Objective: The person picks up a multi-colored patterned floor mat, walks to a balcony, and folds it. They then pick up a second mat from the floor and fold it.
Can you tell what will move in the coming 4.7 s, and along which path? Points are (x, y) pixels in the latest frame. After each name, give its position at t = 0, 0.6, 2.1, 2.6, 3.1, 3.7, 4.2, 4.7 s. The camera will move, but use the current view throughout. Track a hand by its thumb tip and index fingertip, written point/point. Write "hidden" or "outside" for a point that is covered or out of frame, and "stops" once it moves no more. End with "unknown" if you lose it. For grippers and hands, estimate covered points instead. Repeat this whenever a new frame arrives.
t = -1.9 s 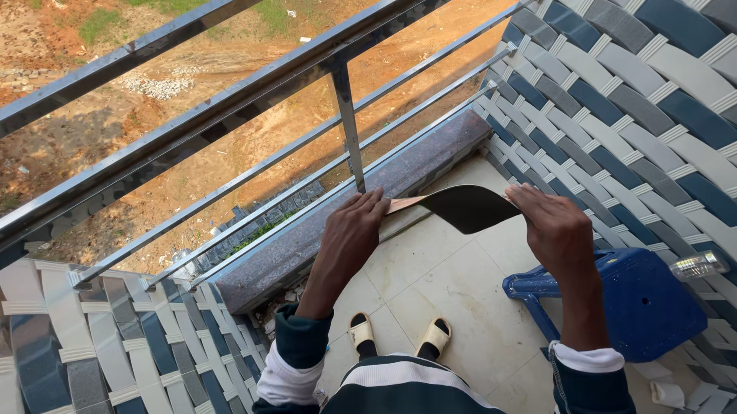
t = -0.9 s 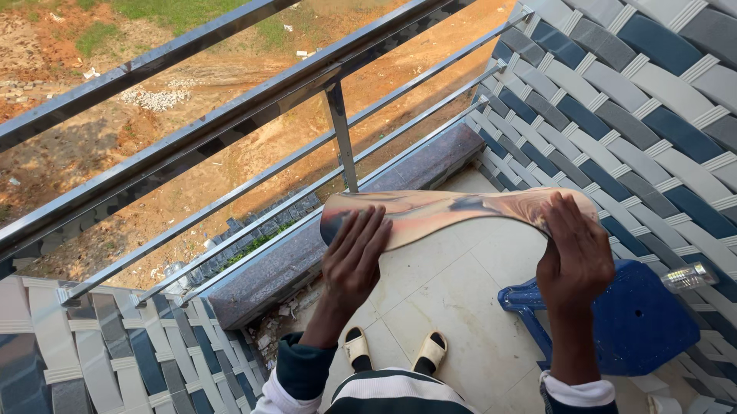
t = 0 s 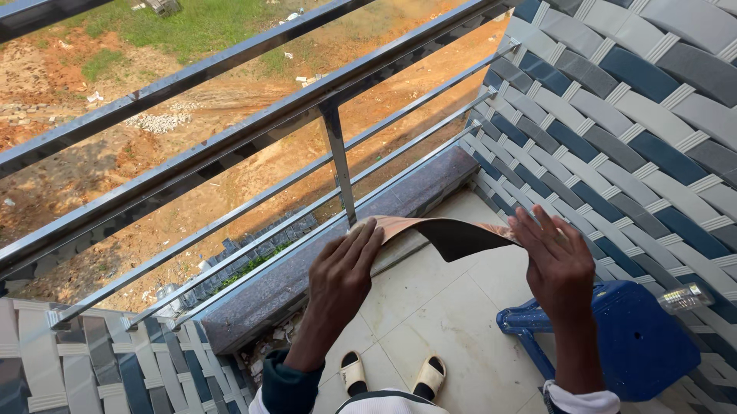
marble-patterned floor mat with black backing: (451, 236) (402, 338) (433, 216) (403, 313) (430, 231) (413, 298) (418, 292) (417, 292)
left hand: (365, 260)/(375, 245) (365, 301)/(366, 301) (369, 303)/(373, 299) (369, 284)/(362, 280) (378, 291)/(371, 289) (384, 267)/(375, 266) (373, 307)/(376, 304) (381, 268)/(368, 264)
right hand: (530, 255)/(516, 235) (462, 303)/(454, 297) (470, 308)/(455, 302) (464, 295)/(455, 288) (472, 306)/(460, 298) (487, 278)/(476, 267) (477, 320)/(466, 314) (484, 278)/(475, 272)

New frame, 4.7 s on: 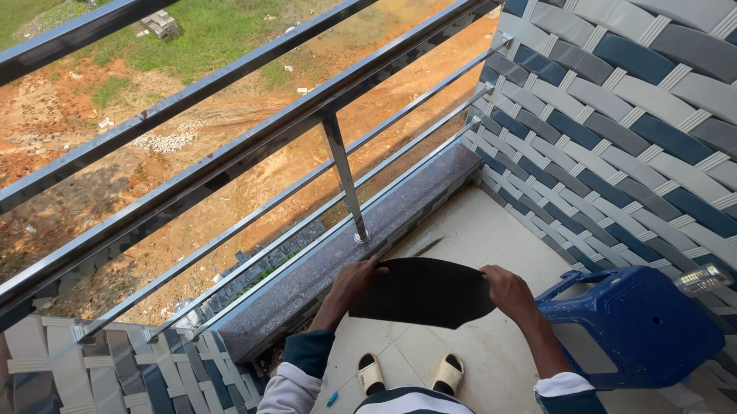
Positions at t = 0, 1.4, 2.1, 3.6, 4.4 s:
marble-patterned floor mat with black backing: (424, 291) (412, 279) (406, 281) (413, 333) (412, 345)
left hand: (387, 270)/(374, 267) (394, 316)/(384, 317) (391, 292)/(376, 298) (376, 289)/(391, 282) (377, 319)/(383, 314)
right hand: (489, 273)/(480, 268) (482, 325)/(482, 325) (475, 299)/(477, 299) (463, 285)/(455, 277) (459, 319)/(453, 314)

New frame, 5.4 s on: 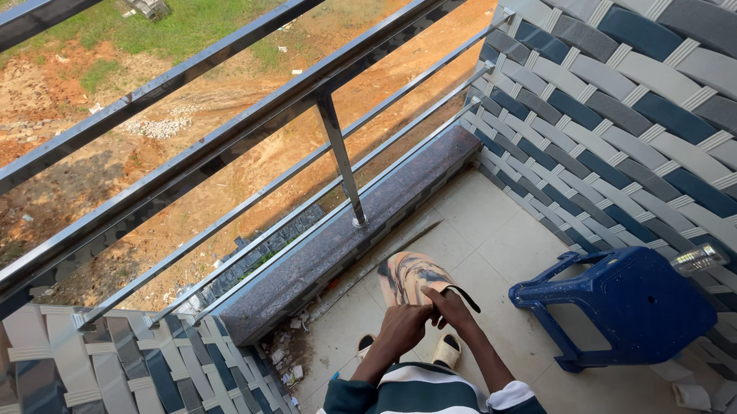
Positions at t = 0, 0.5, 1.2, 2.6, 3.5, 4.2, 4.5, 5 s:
marble-patterned floor mat with black backing: (415, 282) (428, 300) (446, 288) (444, 323) (374, 322) (406, 314) (417, 310) (418, 316)
left hand: (423, 315)/(429, 317) (432, 344)/(427, 311) (410, 332)/(412, 323) (409, 347)/(404, 336) (413, 318)/(419, 306) (400, 340)/(401, 330) (405, 317)/(408, 310) (400, 338)/(393, 327)
right hand: (426, 288)/(432, 313) (441, 292)/(437, 302) (485, 275)/(487, 297) (433, 323)/(427, 319) (421, 327)/(416, 298) (428, 317)/(417, 306) (430, 320)/(424, 300) (440, 314)/(435, 307)

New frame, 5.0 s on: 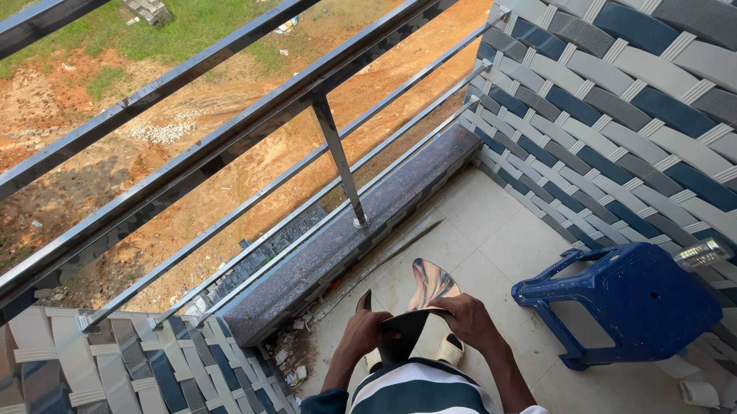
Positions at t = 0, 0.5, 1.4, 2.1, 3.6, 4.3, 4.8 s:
marble-patterned floor mat with black backing: (415, 313) (423, 315) (396, 300) (426, 303) (421, 205) (430, 247) (423, 325)
left hand: (397, 335)/(391, 325) (389, 328)/(376, 333) (423, 336)/(402, 337) (380, 291)/(378, 290) (378, 288)/(388, 283) (385, 239)/(399, 223) (381, 297)/(392, 290)
right hand: (436, 311)/(431, 304) (461, 303)/(459, 295) (445, 318)/(438, 307) (453, 280)/(449, 275) (461, 282)/(454, 276) (479, 233)/(470, 222) (462, 297)/(456, 291)

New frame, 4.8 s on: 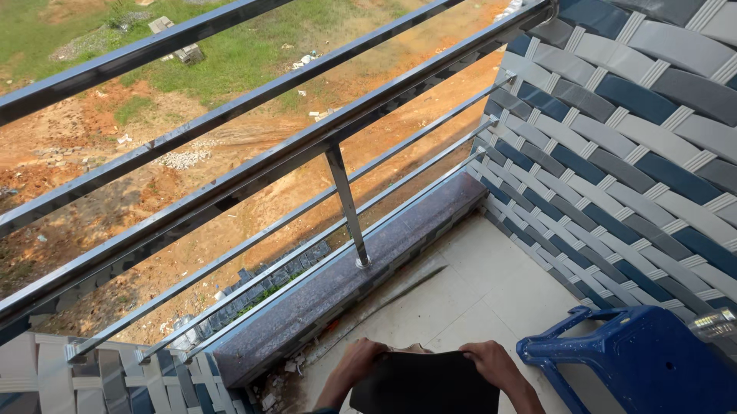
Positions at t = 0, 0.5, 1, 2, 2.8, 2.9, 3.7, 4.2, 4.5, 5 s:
marble-patterned floor mat with black backing: (424, 382) (374, 322) (387, 346) (397, 358) (429, 331) (411, 374) (428, 244) (415, 373) (428, 269) (406, 368)
left hand: (382, 349)/(393, 342) (399, 357)/(412, 357) (393, 363)/(408, 361) (368, 359)/(381, 352) (383, 353)/(391, 351) (384, 358)/(386, 358) (377, 317)/(395, 306) (379, 334)/(385, 331) (370, 275)/(382, 251) (367, 339)/(378, 335)
right hand: (466, 355)/(459, 347) (453, 351)/(445, 316) (418, 360)/(390, 338) (458, 377)/(453, 373) (479, 358)/(470, 351) (468, 363)/(461, 358) (481, 316)/(466, 303) (471, 339)/(463, 331) (505, 273)/(490, 259) (465, 336)/(458, 331)

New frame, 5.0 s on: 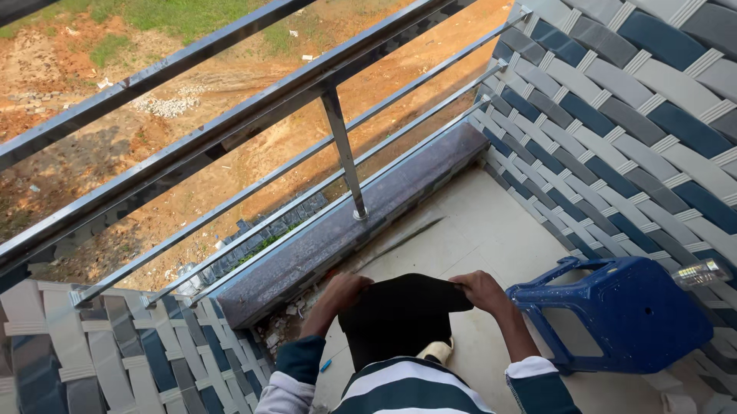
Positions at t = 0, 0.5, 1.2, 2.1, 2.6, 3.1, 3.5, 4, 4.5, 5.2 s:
marble-patterned floor mat with black backing: (401, 316) (418, 242) (402, 332) (380, 322) (360, 344) (398, 407) outside outside outside outside
left hand: (363, 290)/(374, 286) (359, 242)/(371, 220) (359, 305)/(370, 293) (376, 305)/(384, 296) (373, 338)/(377, 333) (422, 399)/(432, 399) outside outside outside outside
right hand: (459, 287)/(451, 282) (511, 229)/(496, 218) (453, 295)/(447, 288) (398, 304)/(392, 295) (387, 333)/(383, 327) (433, 387)/(438, 372) outside outside outside outside

